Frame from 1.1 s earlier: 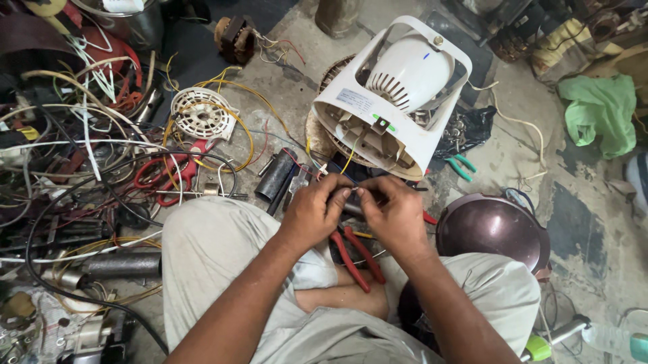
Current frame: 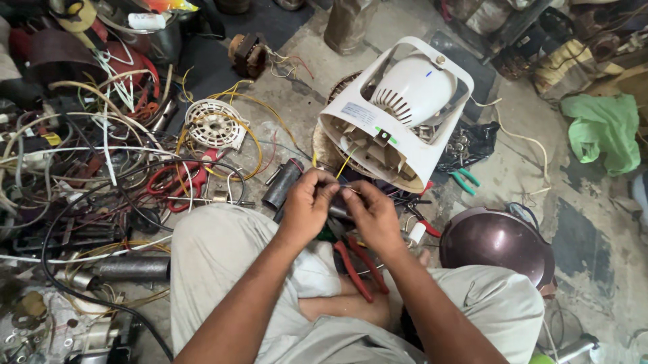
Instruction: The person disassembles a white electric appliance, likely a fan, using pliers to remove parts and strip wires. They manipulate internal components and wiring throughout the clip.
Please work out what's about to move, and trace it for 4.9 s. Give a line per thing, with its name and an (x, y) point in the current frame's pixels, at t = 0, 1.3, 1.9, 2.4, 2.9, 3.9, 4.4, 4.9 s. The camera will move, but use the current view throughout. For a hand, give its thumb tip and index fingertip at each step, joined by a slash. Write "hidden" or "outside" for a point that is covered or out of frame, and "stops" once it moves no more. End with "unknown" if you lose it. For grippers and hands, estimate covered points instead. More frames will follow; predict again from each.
red-handled pliers: (355, 260) (355, 260) (355, 260) (355, 260) (355, 260) (356, 258) (396, 249) (369, 217)
fan lead wires with white sleeves: (338, 179) (329, 196) (321, 182) (314, 176) (334, 195) (341, 182) (328, 167) (332, 171)
left hand: (335, 184)/(332, 184) (295, 174)/(299, 168) (302, 166)/(307, 164) (291, 165)/(295, 162) (311, 187)/(313, 173) (334, 186)/(332, 197) (318, 175)/(321, 156) (331, 178)/(330, 175)
right hand: (343, 192)/(340, 190) (364, 217)/(356, 225) (364, 225)/(360, 220) (347, 187)/(347, 180) (362, 194)/(358, 188) (364, 279)/(368, 282) (390, 285)/(389, 250) (371, 256)/(362, 220)

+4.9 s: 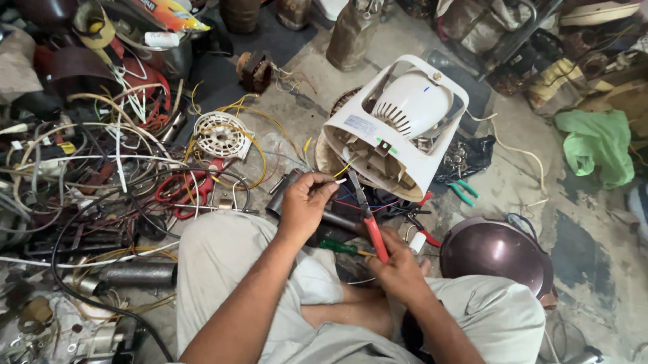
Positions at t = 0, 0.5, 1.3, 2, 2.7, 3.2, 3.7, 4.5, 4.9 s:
red-handled pliers: (371, 222) (364, 224) (374, 229) (367, 236) (367, 233) (366, 246) (363, 243) stops
fan lead wires with white sleeves: (335, 178) (339, 185) (341, 186) (346, 190) (340, 187) (341, 190) (339, 187) (338, 180) (336, 180)
left hand: (334, 185)/(333, 182) (336, 185)/(334, 187) (346, 194)/(347, 190) (349, 198)/(350, 195) (345, 194)/(346, 190) (365, 227)/(343, 209) (348, 201)/(346, 199) stops
right hand: (372, 260)/(364, 225) (360, 264)/(356, 230) (367, 268)/(364, 235) (365, 271)/(359, 256) (361, 261)/(371, 240) (359, 278)/(363, 257) (359, 281)/(352, 261) (356, 276)/(358, 266) (351, 275)/(350, 261)

